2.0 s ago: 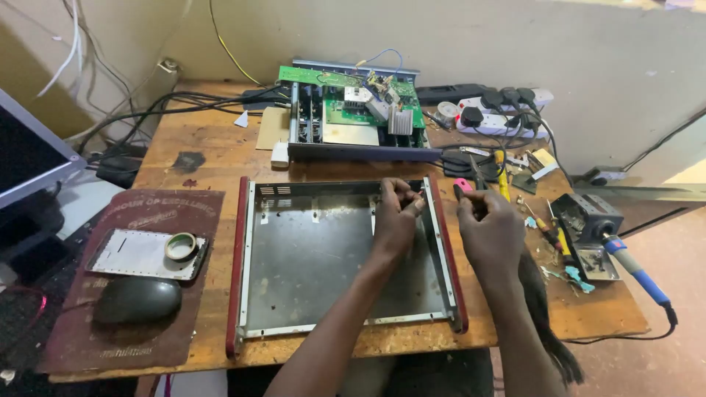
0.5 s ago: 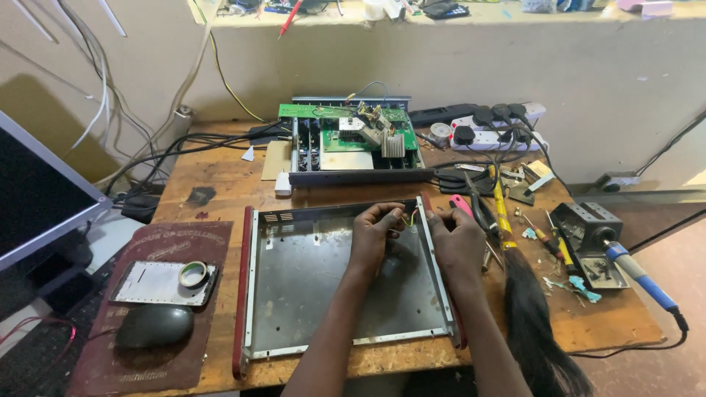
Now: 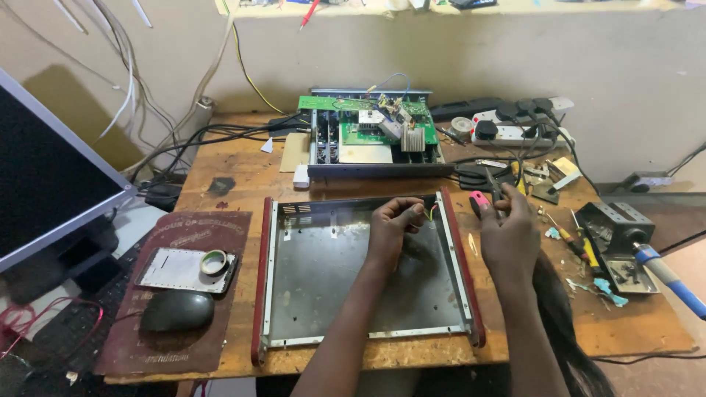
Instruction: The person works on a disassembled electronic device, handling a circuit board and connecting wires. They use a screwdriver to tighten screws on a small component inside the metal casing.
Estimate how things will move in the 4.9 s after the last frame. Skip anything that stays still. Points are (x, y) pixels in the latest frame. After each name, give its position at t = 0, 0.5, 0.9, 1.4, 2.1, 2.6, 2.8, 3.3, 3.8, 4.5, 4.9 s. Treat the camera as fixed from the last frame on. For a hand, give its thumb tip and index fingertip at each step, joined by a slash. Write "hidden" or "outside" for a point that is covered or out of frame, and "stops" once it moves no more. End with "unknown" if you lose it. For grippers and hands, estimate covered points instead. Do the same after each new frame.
left hand: (420, 205)/(420, 202) (417, 221)/(416, 204) (416, 211)/(418, 206) (414, 220)/(416, 223) (412, 216)/(409, 217) (411, 219)/(410, 216) (413, 214)/(412, 217) (415, 222)/(412, 214) (416, 217)/(421, 224) (416, 221)/(413, 222) (413, 221)/(410, 222)
right hand: (487, 208)/(505, 190) (422, 222)/(424, 218) (424, 219)/(424, 213) (422, 219)/(424, 218) (422, 216)/(422, 218) (424, 217)/(424, 218) (425, 216)/(423, 217) (430, 216)/(425, 217) (437, 221)/(422, 219) (431, 221)/(421, 221) (435, 231)/(423, 222)

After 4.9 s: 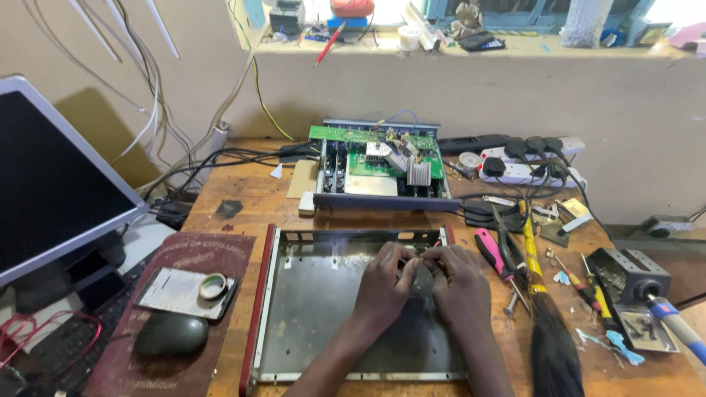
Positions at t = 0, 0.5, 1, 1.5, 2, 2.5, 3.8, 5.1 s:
yellow-green ground wire: (426, 257) (432, 252) (438, 247) (426, 258) (438, 256) (441, 252) (432, 269) (432, 269)
left hand: (415, 261)/(412, 262) (410, 255)/(413, 253) (409, 277)/(400, 259) (409, 282)/(393, 247) (444, 288)/(449, 283) (440, 264)/(438, 259) (421, 301)/(404, 265) (414, 299)/(405, 271)
right hand: (438, 273)/(426, 262) (429, 271)/(421, 259) (444, 256)/(442, 252) (440, 256)/(440, 250) (449, 275)/(459, 259) (450, 274)/(460, 259) (502, 289)/(508, 286) (519, 293)/(511, 277)

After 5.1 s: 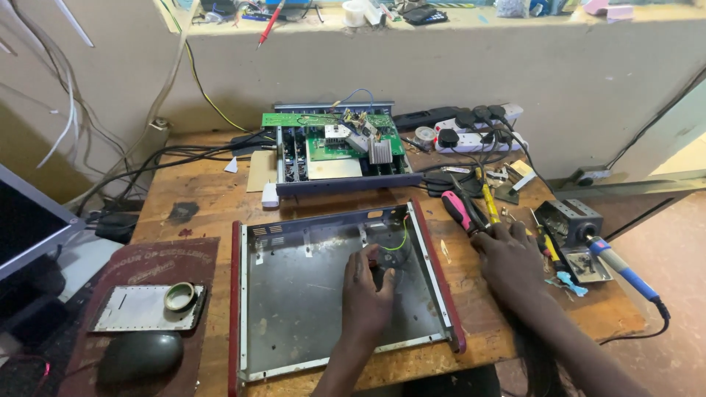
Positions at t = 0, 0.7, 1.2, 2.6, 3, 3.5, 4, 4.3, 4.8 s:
small power module with white plate: (341, 133) (341, 133) (341, 133) (337, 132) (343, 135) (351, 147) (358, 153) (360, 161) (364, 194)
left hand: (389, 272)/(377, 247) (390, 271)/(377, 248) (388, 273)/(379, 252) (385, 264)/(379, 244) (277, 122)/(254, 109) (271, 116)/(252, 99) (252, 103)/(236, 105) (257, 107)/(256, 104) (260, 119)/(241, 106)
right hand: (482, 251)/(473, 237) (472, 245)/(478, 238) (460, 270)/(458, 272) (346, 144)/(354, 122) (369, 142)/(361, 111) (390, 106)/(394, 93) (396, 109)/(403, 96) (396, 116)/(403, 105) (403, 151)/(394, 115)

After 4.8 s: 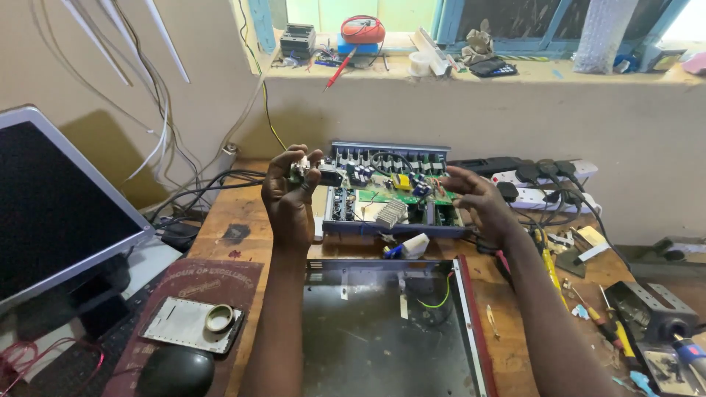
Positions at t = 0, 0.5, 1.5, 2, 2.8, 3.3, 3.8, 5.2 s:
long green circuit board with wired heat sinks: (381, 181) (375, 183) (375, 197) (385, 192) (387, 157) (378, 149) (376, 224) (372, 285)
small power module with white plate: (408, 247) (401, 245) (401, 250) (398, 245) (404, 246) (370, 244) (364, 338) (359, 377)
left hand: (317, 167)/(301, 154) (311, 178)/(290, 156) (298, 185)/(265, 165) (342, 211)/(299, 183) (395, 233)/(370, 216) (351, 201)/(354, 199) (353, 264)/(357, 262) (327, 294)/(313, 273)
right hand: (455, 205)/(449, 167) (440, 196)/(450, 166) (454, 196)/(461, 189) (466, 194)/(473, 190) (469, 157)/(468, 161) (465, 149)/(462, 151) (457, 203)/(453, 200) (462, 274)/(459, 270)

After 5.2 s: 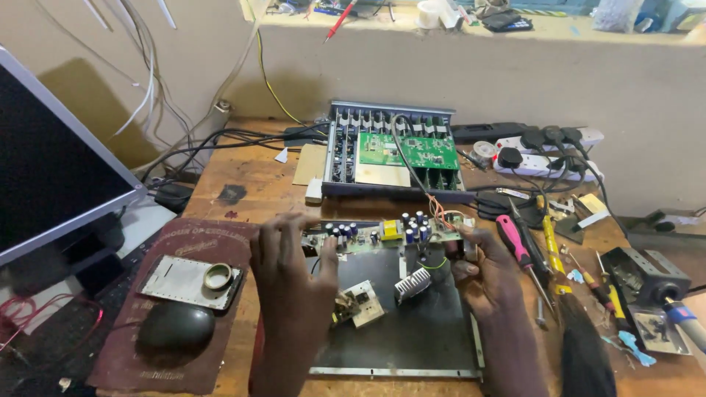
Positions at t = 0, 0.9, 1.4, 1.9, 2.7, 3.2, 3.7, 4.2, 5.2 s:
long green circuit board with wired heat sinks: (377, 235) (375, 225) (376, 224) (381, 227) (372, 239) (375, 244) (376, 243) (370, 241) (353, 235)
left hand: (329, 246)/(315, 224) (394, 353)/(389, 302) (414, 296)/(404, 282) (387, 247)/(394, 212) (367, 254)/(374, 232) (381, 259)/(382, 237) (377, 260)/(380, 242) (375, 262)/(377, 240) (362, 251)/(363, 232)
right hand: (464, 232)/(461, 228) (466, 217)/(478, 207) (467, 219)/(479, 206) (464, 220)/(472, 204) (433, 276)/(458, 252) (421, 290)/(445, 259) (439, 262)/(450, 237) (405, 252)/(404, 226) (424, 224)/(437, 195)

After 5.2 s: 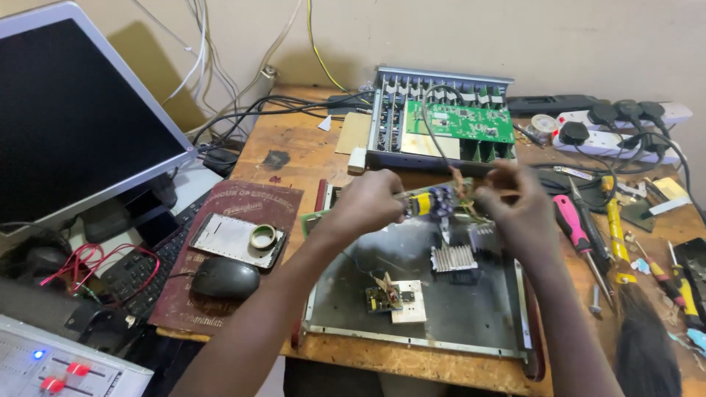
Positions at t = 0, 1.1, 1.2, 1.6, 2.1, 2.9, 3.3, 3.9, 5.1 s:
long green circuit board with wired heat sinks: (395, 207) (406, 242) (404, 241) (411, 237) (406, 236) (410, 229) (410, 222) (413, 232) (415, 220)
small power module with white plate: (396, 300) (396, 300) (396, 300) (396, 300) (396, 300) (396, 300) (396, 300) (477, 281) (471, 303)
left hand: (404, 224)/(405, 205) (408, 236)/(405, 214) (410, 234)/(407, 214) (418, 182)/(417, 195) (411, 185)/(397, 193) (414, 148)/(406, 166) (386, 145)/(408, 160) (386, 168)/(368, 190) (372, 188)/(353, 208)
right hand: (473, 199)/(489, 169) (466, 151)/(458, 152) (450, 165)/(445, 163) (425, 180)/(418, 176) (423, 241)/(437, 211) (413, 198)/(425, 160) (410, 337)/(417, 315) (482, 289)/(478, 270) (485, 313)/(491, 242)

